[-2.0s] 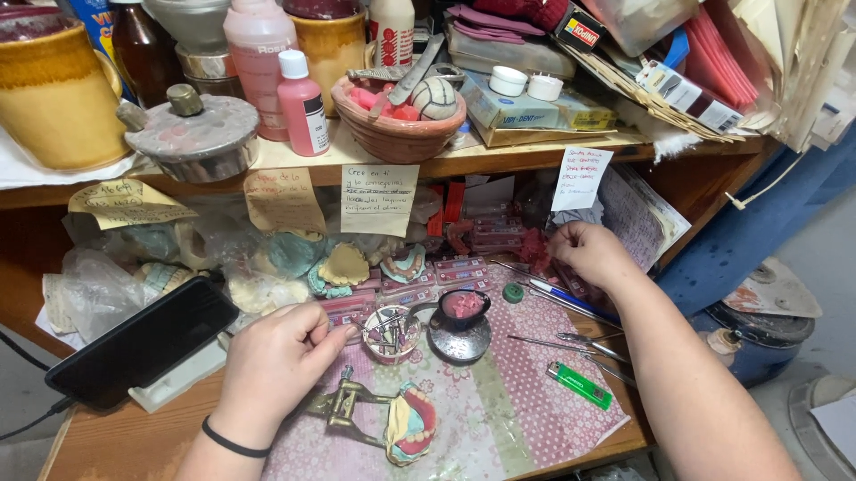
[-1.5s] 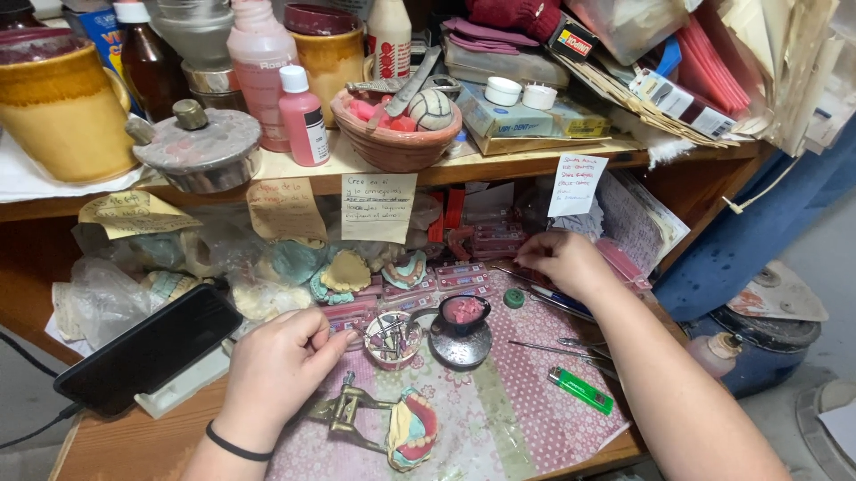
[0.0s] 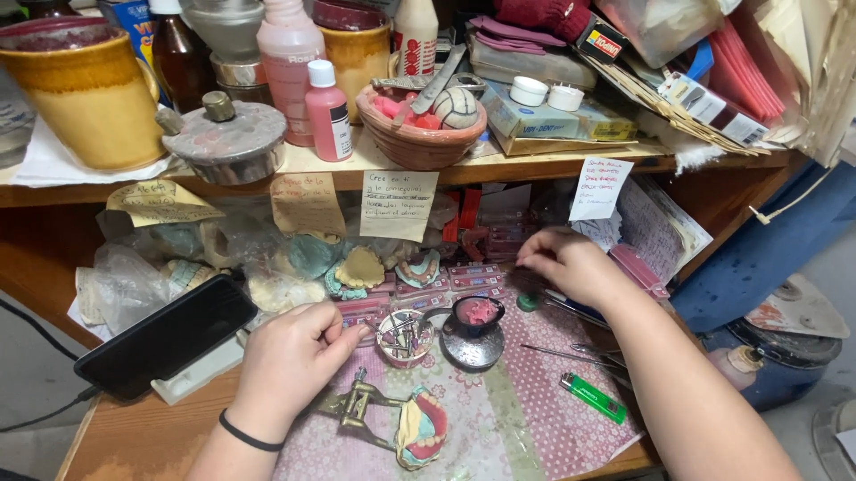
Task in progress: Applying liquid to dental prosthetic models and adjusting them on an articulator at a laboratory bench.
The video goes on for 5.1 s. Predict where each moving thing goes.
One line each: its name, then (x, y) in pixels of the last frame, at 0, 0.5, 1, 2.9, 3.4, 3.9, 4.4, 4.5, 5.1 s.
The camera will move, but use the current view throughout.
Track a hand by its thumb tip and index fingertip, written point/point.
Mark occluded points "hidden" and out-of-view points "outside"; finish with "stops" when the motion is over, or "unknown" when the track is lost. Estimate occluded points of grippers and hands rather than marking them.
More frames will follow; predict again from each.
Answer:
brass articulator with dental casts: (358, 405) (358, 405) (358, 405) (358, 405) (358, 405) (348, 422) (400, 434) (420, 428) (490, 416)
pink wax upper denture: hidden hidden hidden hidden (274, 401) (268, 401) (313, 435) (335, 430) (401, 425)
left hand: (360, 331)/(322, 349) (356, 330)/(322, 346) (360, 332)/(326, 348) (365, 381)/(363, 376) (213, 390)/(218, 384) (275, 394)/(275, 368) (329, 445)/(322, 408) (354, 457)/(342, 407) (391, 460)/(398, 431)
right hand: (525, 260)/(522, 261) (489, 289)/(475, 284) (582, 291)/(573, 296) outside/(452, 402) unknown

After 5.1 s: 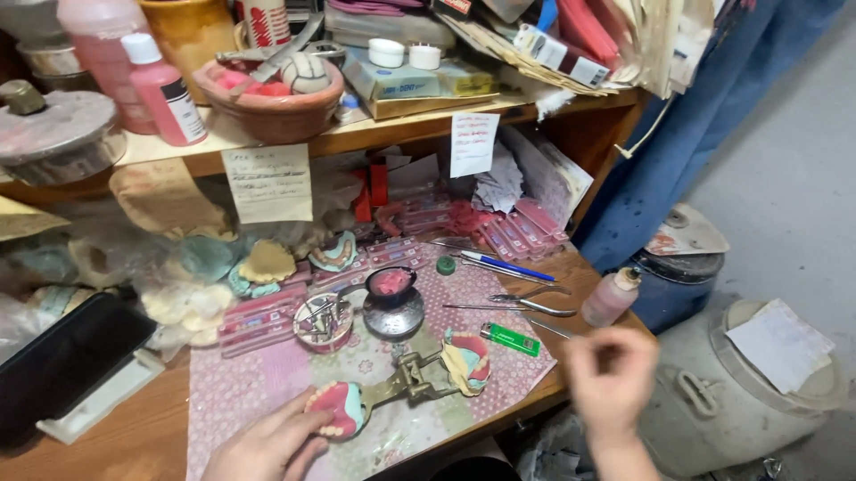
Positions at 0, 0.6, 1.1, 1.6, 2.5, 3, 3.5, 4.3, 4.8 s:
brass articulator with dental casts: (412, 378) (398, 395) stops
pink wax upper denture: (329, 408) (298, 385) (294, 389) (279, 392) (278, 400) (274, 403) (274, 403) (274, 396) (259, 397)
alcohol torch bottle with pink liquid: (610, 298) (627, 314) (373, 419) (337, 423) (347, 425) (354, 412) (339, 432) (359, 415) (371, 411)
left hand: (327, 444)/(330, 415) (301, 417)/(302, 396) (286, 413)/(290, 396) (276, 419)/(280, 396) (268, 422)/(274, 404) (262, 426)/(272, 404) (271, 427)/(275, 406) (267, 420)/(270, 400) (247, 420)/(262, 396)
right hand: (573, 344)/(600, 331) (593, 318)/(631, 305) (356, 463)/(381, 382) (321, 463)/(335, 399) (336, 458)/(347, 409) (343, 443)/(354, 403) (329, 461)/(336, 420) (348, 439)/(358, 402) (347, 433)/(363, 384)

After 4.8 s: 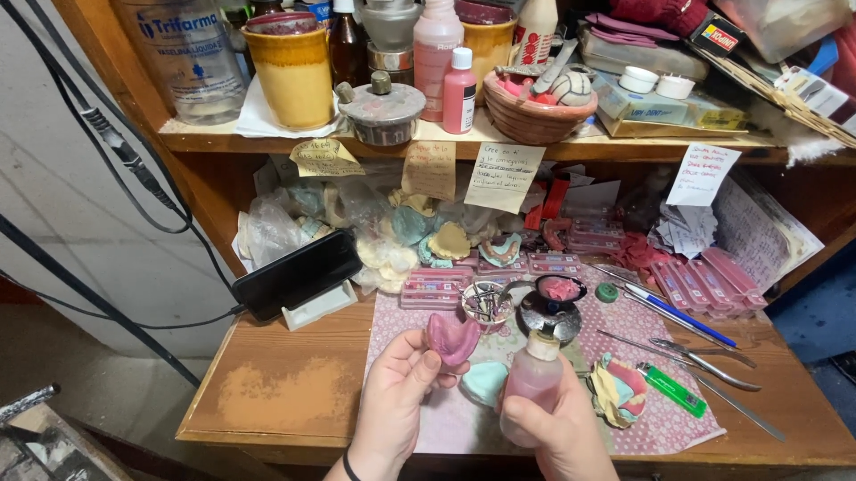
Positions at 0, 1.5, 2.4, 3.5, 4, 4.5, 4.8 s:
alcohol torch bottle with pink liquid: (531, 390) (484, 400) (507, 380) (490, 388) (489, 394) (502, 391) (507, 387)
left hand: (438, 354)/(444, 342) (437, 355)/(439, 342) (439, 362)/(445, 348) (454, 367)/(449, 347) (455, 367)/(448, 345) (449, 363)/(448, 348) (447, 364)/(448, 348)
right hand: (508, 399)/(522, 366) (468, 426)/(485, 370) (489, 402)/(503, 360) (472, 411)/(488, 363) (473, 418)/(486, 370) (484, 414)/(496, 365) (488, 408)/(499, 365)

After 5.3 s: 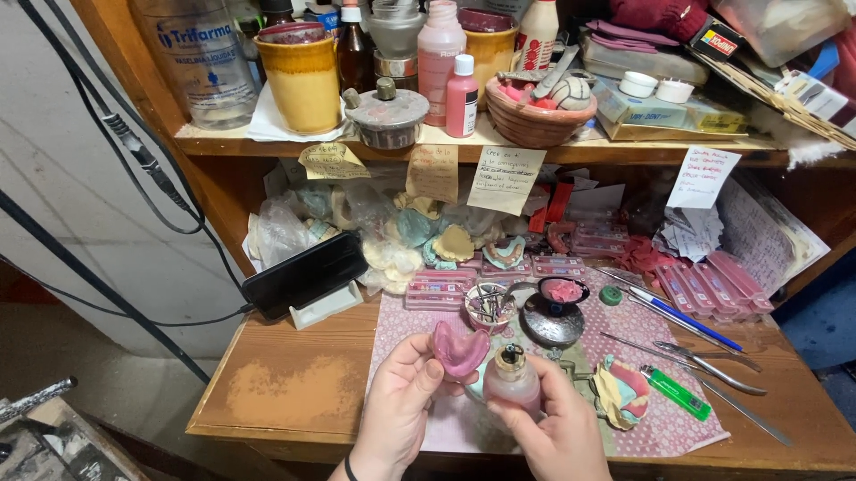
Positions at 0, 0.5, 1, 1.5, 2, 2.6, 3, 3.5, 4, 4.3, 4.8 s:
pink wax upper denture: (460, 349) (458, 344) (464, 346) (457, 344) (450, 342) (474, 368) (484, 364) (486, 375) stops
alcohol torch bottle with pink liquid: (512, 382) (500, 401) (494, 400) (602, 393) (832, 399) (810, 398) stops
left hand: (440, 362)/(448, 347) (441, 360)/(446, 346) (450, 364)/(450, 346) (446, 369)/(442, 348) (451, 372)/(440, 346) (469, 393)/(464, 382) (479, 392)/(475, 376) (481, 405)/(477, 377) (479, 399)/(470, 382) (476, 398)/(471, 382) (483, 414)/(477, 359)
right hand: (494, 404)/(508, 364) (483, 424)/(495, 377) (475, 423)/(488, 377) (584, 408)/(612, 371) (812, 399)/(839, 387) (748, 425)/(757, 420) (623, 418)/(629, 412) (614, 404)/(614, 400) (568, 407)/(567, 379) stops

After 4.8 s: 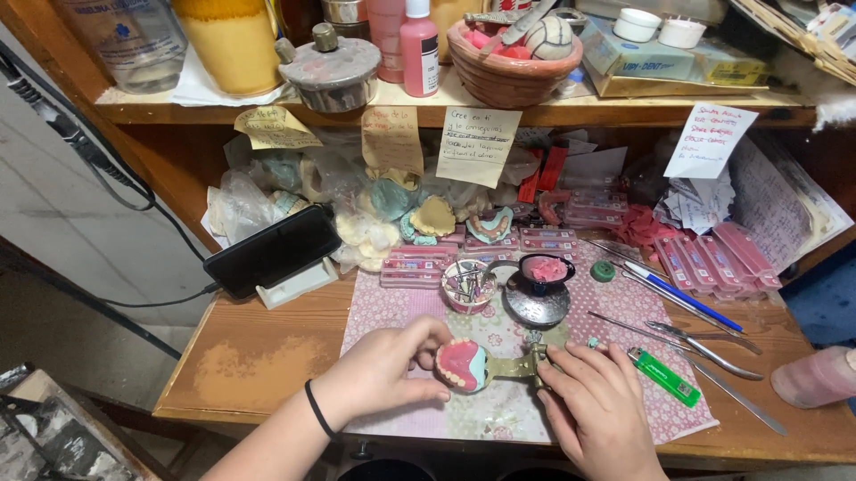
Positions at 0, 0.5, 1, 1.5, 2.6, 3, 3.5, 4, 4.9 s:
brass articulator with dental casts: (538, 366) (532, 369) (513, 400) (389, 385) (386, 313) (385, 314) (400, 331) (405, 338) (410, 344)
pink wax upper denture: (457, 363) (455, 366) (427, 439) (345, 475) (441, 350) (451, 350) (458, 346) (462, 348) (465, 342)
left hand: (449, 401)/(448, 342) (453, 333)/(462, 338) (435, 360)/(470, 406) (391, 411)/(419, 445) (397, 313)/(418, 306) (401, 318)/(423, 307) (450, 371)/(439, 310) (453, 376)/(445, 311) (454, 371)/(452, 309)
right hand: (544, 395)/(541, 368) (533, 391)/(535, 337) (504, 419)/(506, 364) (390, 412)/(375, 351) (449, 350)/(444, 308) (441, 385)/(462, 319) (463, 377)/(474, 316) (475, 376)/(480, 329) (481, 372)/(496, 314)

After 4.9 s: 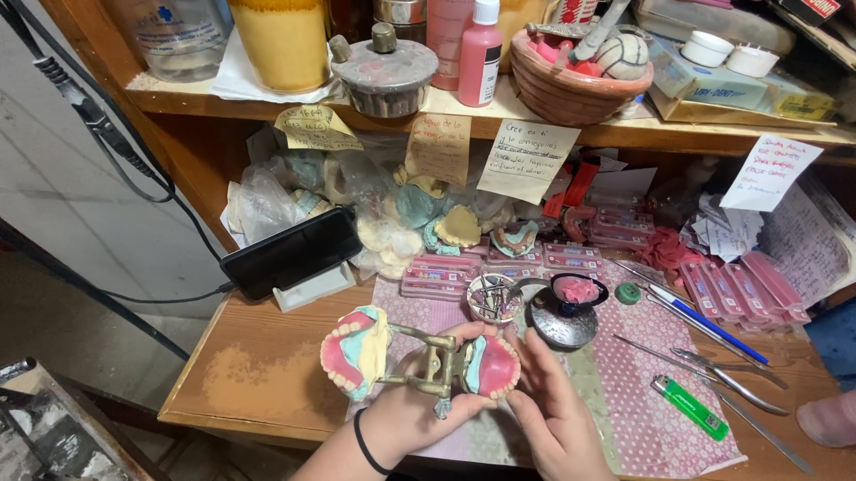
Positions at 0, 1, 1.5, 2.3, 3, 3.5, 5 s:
brass articulator with dental casts: (436, 363) (447, 371) (450, 369) (447, 359) (438, 346) (444, 348) (434, 351)
pink wax upper denture: (498, 366) (496, 369) (496, 366) (492, 368) (491, 383) (494, 390) (498, 380)
left hand: (490, 400)/(487, 332) (490, 400)/(486, 336) (489, 398)/(490, 348) (489, 399)/(484, 340) (490, 414)/(498, 360) (492, 420)/(497, 358) (496, 416)/(487, 351)
right hand: (511, 398)/(528, 336) (502, 422)/(513, 379) (502, 422)/(512, 379) (511, 422)/(515, 376) (514, 469)/(491, 391) (518, 467)/(509, 401) (597, 279)/(586, 250)

